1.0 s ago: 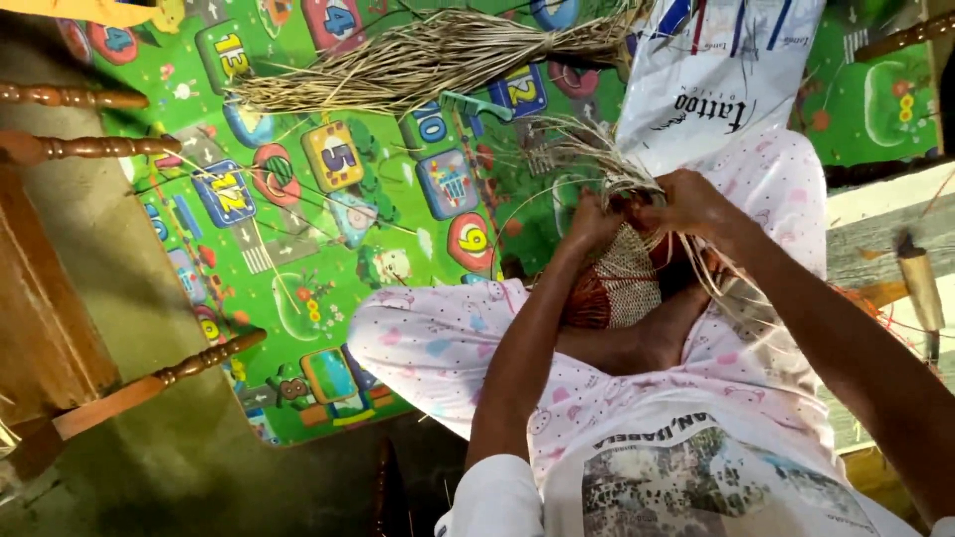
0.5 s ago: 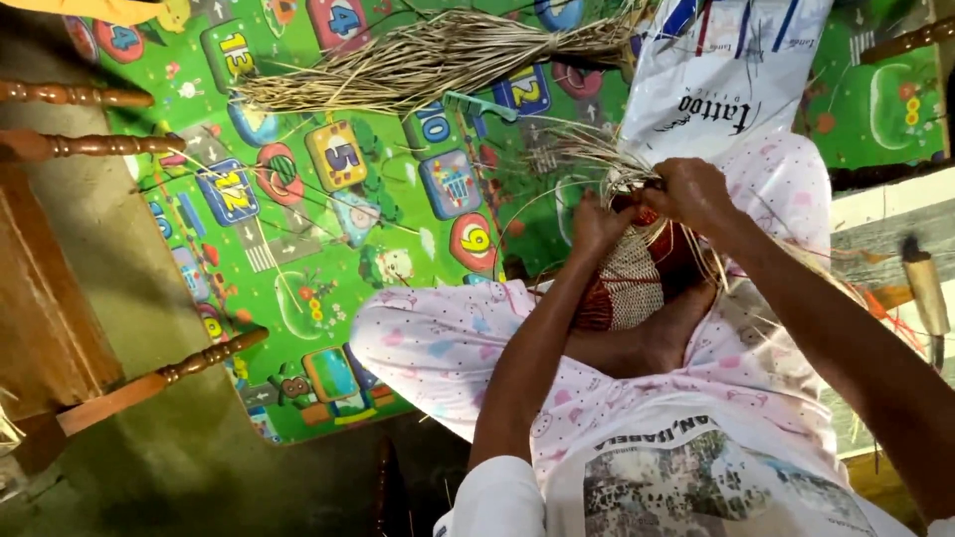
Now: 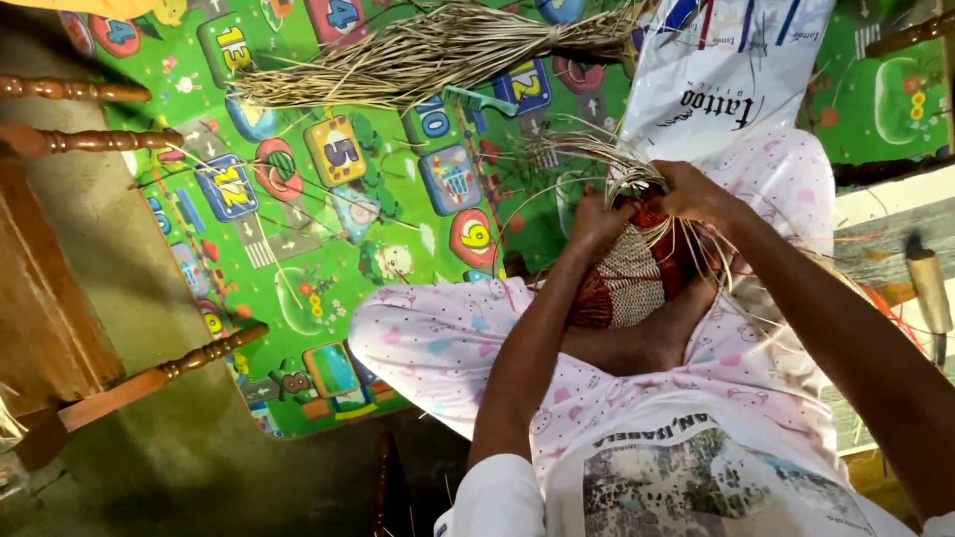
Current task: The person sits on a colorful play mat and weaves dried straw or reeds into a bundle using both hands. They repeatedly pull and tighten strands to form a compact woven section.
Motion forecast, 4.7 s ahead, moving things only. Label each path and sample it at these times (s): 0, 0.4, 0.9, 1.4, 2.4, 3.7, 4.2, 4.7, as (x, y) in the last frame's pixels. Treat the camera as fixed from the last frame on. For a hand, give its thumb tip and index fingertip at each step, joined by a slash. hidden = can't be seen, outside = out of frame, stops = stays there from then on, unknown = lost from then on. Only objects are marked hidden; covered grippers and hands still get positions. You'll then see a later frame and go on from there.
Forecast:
left hand: (638, 202)/(625, 215) (639, 207)/(619, 212) (635, 209)/(621, 194) (642, 208)/(599, 185) (641, 203)/(626, 196) (640, 200)/(619, 214) (635, 203)/(630, 198) (648, 200)/(621, 217)
right hand: (647, 206)/(637, 190) (656, 200)/(658, 185) (643, 192)/(656, 192) (642, 196)/(644, 183) (641, 198)/(653, 179) (641, 200)/(649, 196) (652, 186)/(650, 172) (659, 203)/(685, 196)

